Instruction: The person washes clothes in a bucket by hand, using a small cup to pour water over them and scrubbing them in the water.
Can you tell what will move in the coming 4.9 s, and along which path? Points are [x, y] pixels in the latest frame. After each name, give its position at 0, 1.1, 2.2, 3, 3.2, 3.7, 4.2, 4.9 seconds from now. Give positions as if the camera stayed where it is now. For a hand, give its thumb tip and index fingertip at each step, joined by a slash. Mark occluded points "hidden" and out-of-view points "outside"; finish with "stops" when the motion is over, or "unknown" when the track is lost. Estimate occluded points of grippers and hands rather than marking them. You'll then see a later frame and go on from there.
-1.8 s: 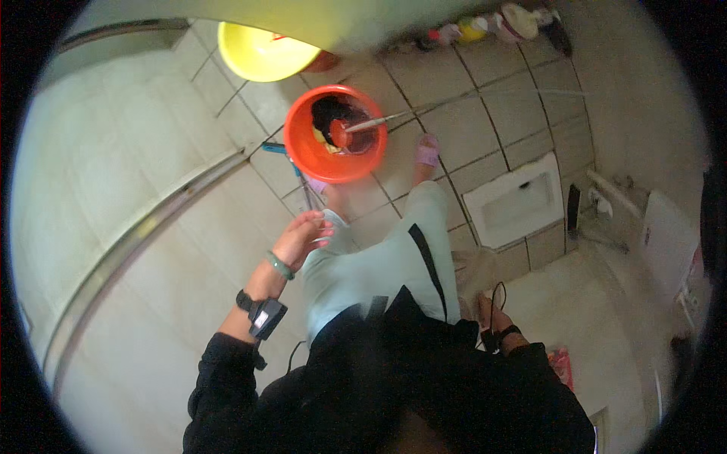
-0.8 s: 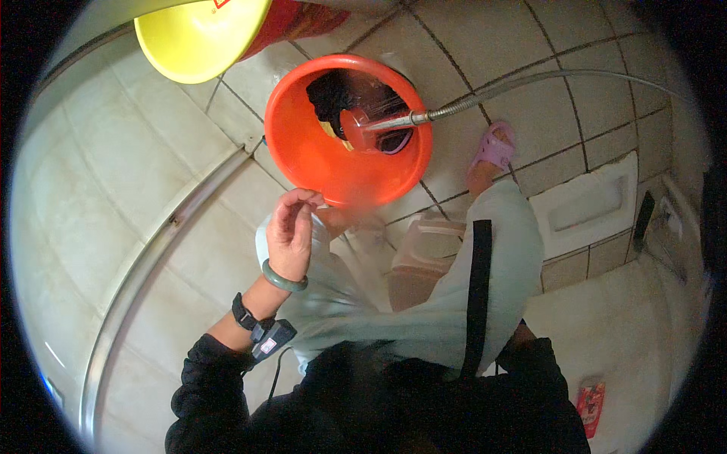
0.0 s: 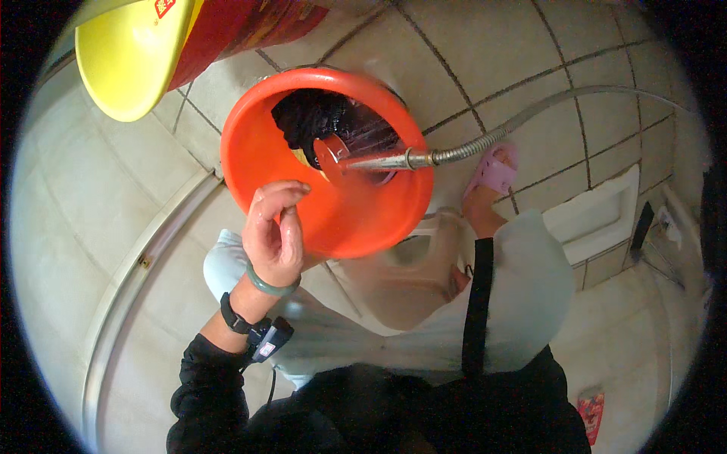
chrome shower head: [333, 159] [333, 159] [350, 115] [237, 159] [243, 160] [235, 150] [245, 151] [289, 136]
small plastic stool: [407, 270] [379, 245] stops
black garment: [304, 117] [304, 117] [292, 129] [349, 117] [353, 115] [352, 163] stops
left hand: [283, 209]/[293, 197] [196, 175]/[193, 162] [236, 166]/[240, 152] [309, 119]/[265, 103] [299, 109]/[271, 99] [345, 201]/[337, 171] [311, 139]/[306, 129] [321, 123]/[319, 106]
right hand: [473, 241]/[475, 235] [508, 190]/[511, 187] [393, 114]/[396, 95] [300, 164]/[300, 150] [298, 164]/[300, 150] [289, 154]/[292, 136] [292, 156]/[295, 137] [338, 151]/[344, 132]

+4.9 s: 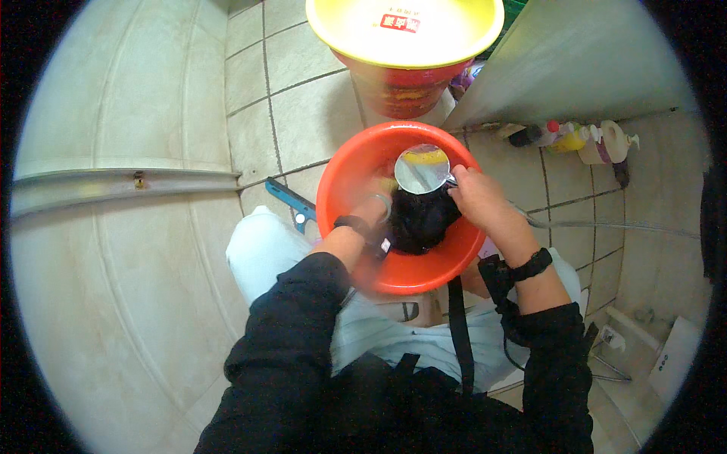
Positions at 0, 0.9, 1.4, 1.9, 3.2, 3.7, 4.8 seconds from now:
chrome shower head: [421, 169] [433, 172] [431, 165] [447, 166] [423, 168] [455, 163] [423, 165]
black garment: [423, 219] [450, 226] [435, 228] stops
small white garment: hidden [407, 190] hidden hidden [402, 216] [418, 205] [414, 210]
left hand: [406, 186]/[398, 178] [434, 230]/[438, 219] [420, 194]/[419, 185] [410, 200]/[411, 188] [400, 222]/[402, 222] [402, 205]/[402, 202] [410, 188]/[411, 175]
right hand: [451, 192]/[458, 182] [461, 194]/[469, 186] [461, 191]/[466, 179] [470, 195]/[476, 186] [437, 185]/[444, 178] [453, 192]/[452, 180] [437, 186]/[445, 180]

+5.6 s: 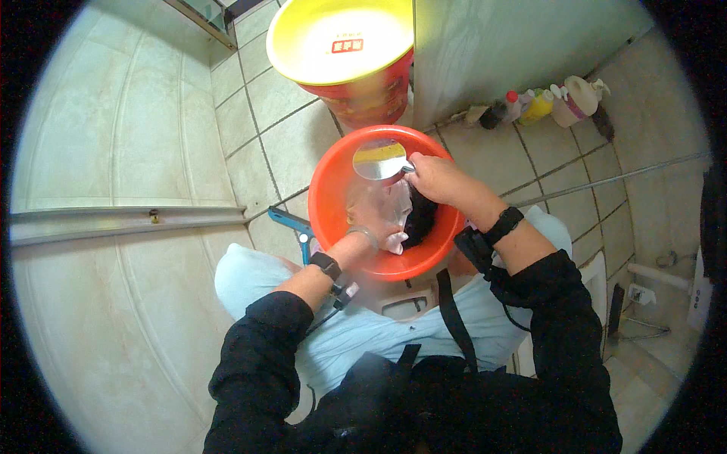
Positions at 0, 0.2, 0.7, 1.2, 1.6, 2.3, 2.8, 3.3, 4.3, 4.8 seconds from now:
chrome shower head: [379, 159] [381, 160] [382, 151] [392, 153] [390, 156] [383, 145] [386, 140] [384, 141] [393, 139] [392, 152]
small white garment: [390, 212] [392, 208] [383, 203] [387, 212] [378, 204] [326, 180] [367, 219] [391, 197] [397, 192] [373, 205]
left hand: [404, 219]/[391, 190] [407, 226]/[400, 195] [375, 199]/[374, 185] [404, 216]/[386, 184] [388, 204]/[390, 186] [284, 127]/[309, 134] [362, 200]/[370, 201] [381, 180]/[390, 185] [368, 176]/[373, 170] [384, 219]/[377, 209]
right hand: [410, 176]/[417, 170] [410, 177]/[417, 171] [415, 167]/[416, 162] [416, 171]/[422, 165] [413, 172]/[421, 168] [412, 166]/[400, 150] [415, 158]/[409, 145] [415, 163]/[410, 149] [421, 158]/[422, 148] [421, 170]/[424, 163]

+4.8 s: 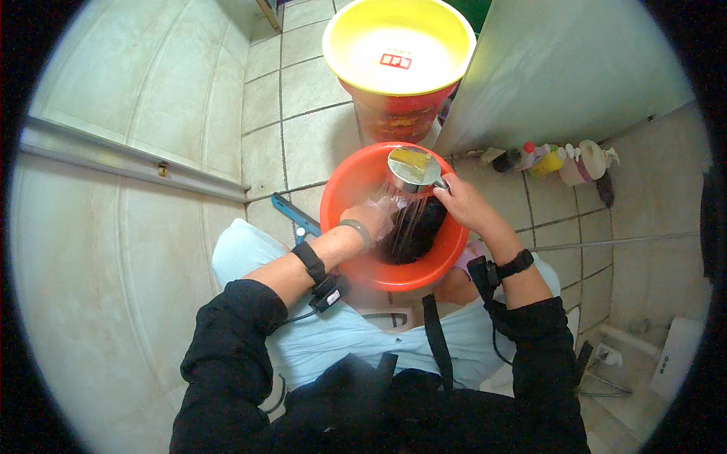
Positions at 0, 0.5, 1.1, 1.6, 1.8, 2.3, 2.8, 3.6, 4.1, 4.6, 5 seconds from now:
chrome shower head: [413, 167] [411, 162] [411, 165] [408, 170] [413, 168] [412, 166] [426, 161] [401, 167] [400, 176] [397, 172] [401, 169]
small white garment: [383, 212] [404, 219] [400, 224] [392, 222] [407, 214] [416, 210] [393, 174] [394, 221] [392, 217] [388, 228] [385, 224]
left hand: [390, 228]/[385, 217] [396, 193]/[397, 202] [401, 211]/[398, 205] [385, 206]/[388, 202] [400, 220]/[397, 218] [405, 208]/[405, 200] [387, 175]/[390, 156] [388, 205]/[398, 198] [398, 189]/[406, 191] [406, 203]/[407, 199] [403, 197]/[406, 193]
right hand: [437, 190]/[440, 185] [435, 187]/[436, 180] [434, 188]/[437, 183] [434, 191]/[439, 185] [434, 190]/[439, 186] [435, 189]/[437, 180] [443, 183]/[439, 167] [425, 191]/[425, 191] [426, 196]/[427, 193] [424, 196]/[425, 192] [426, 192]/[427, 184]

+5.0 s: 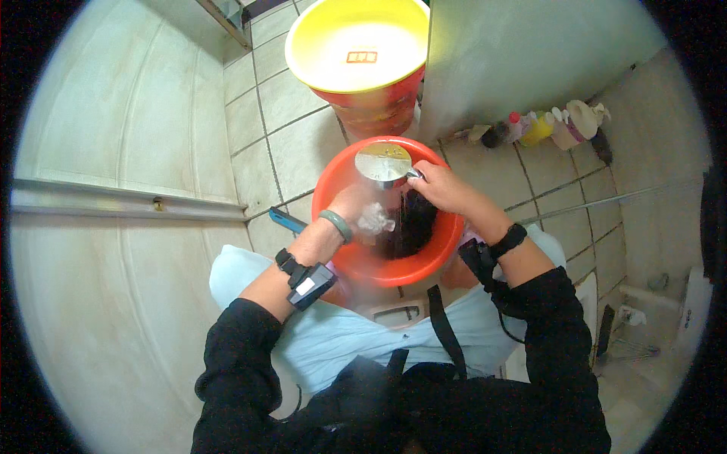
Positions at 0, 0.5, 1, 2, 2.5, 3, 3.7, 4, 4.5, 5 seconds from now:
chrome shower head: [383, 162] [396, 146] [380, 154] [384, 174] [384, 176] [378, 180] [384, 186] [380, 177] [374, 183] [373, 184]
small white garment: [374, 220] [355, 179] [371, 210] [375, 221] [372, 229] [372, 226] [386, 234] [383, 225] [387, 234] [381, 228]
left hand: [387, 191]/[391, 185] [319, 148]/[338, 137] [375, 199]/[381, 196] [391, 211]/[391, 198] [395, 223]/[395, 207] [396, 211]/[396, 199] [422, 238]/[415, 206] [408, 214]/[399, 197] [420, 247]/[420, 228] [418, 242]/[420, 222]
right hand: [411, 181]/[412, 173] [412, 167]/[401, 152] [410, 174]/[411, 167] [406, 188]/[418, 185] [404, 188]/[414, 185] [408, 187]/[420, 185] [404, 196]/[414, 192] [405, 189]/[414, 184] [399, 191]/[408, 186] [406, 193]/[414, 186]

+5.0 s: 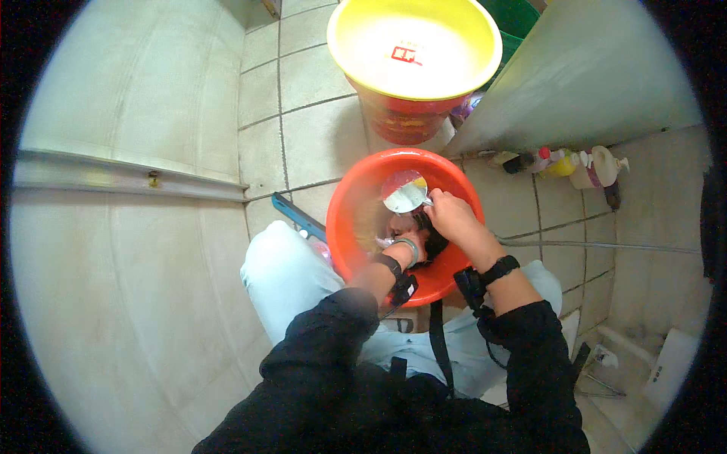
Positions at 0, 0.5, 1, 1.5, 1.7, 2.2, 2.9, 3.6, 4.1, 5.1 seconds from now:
chrome shower head: [404, 192] [420, 187] [413, 187] [413, 194] [419, 191] [415, 164] [405, 185] [394, 187] [414, 180] [414, 185]
small white garment: [394, 230] [415, 229] [408, 226] [399, 235] [406, 227] [414, 223] [403, 224] [391, 219] [402, 230] [390, 224]
left hand: [428, 252]/[433, 233] [412, 231]/[412, 224] [404, 241]/[405, 232] [404, 231]/[402, 225] [413, 223]/[411, 219] [428, 213]/[421, 210] [405, 248]/[404, 229] [403, 224]/[402, 223] [385, 212]/[388, 211] [406, 228]/[396, 205]
right hand: [436, 208]/[444, 203] [440, 203]/[449, 199] [438, 205]/[445, 202] [439, 213]/[447, 209] [440, 210]/[448, 205] [439, 191]/[443, 185] [429, 204]/[438, 201] [435, 207]/[440, 202] [438, 200]/[440, 195] [434, 202]/[444, 200]

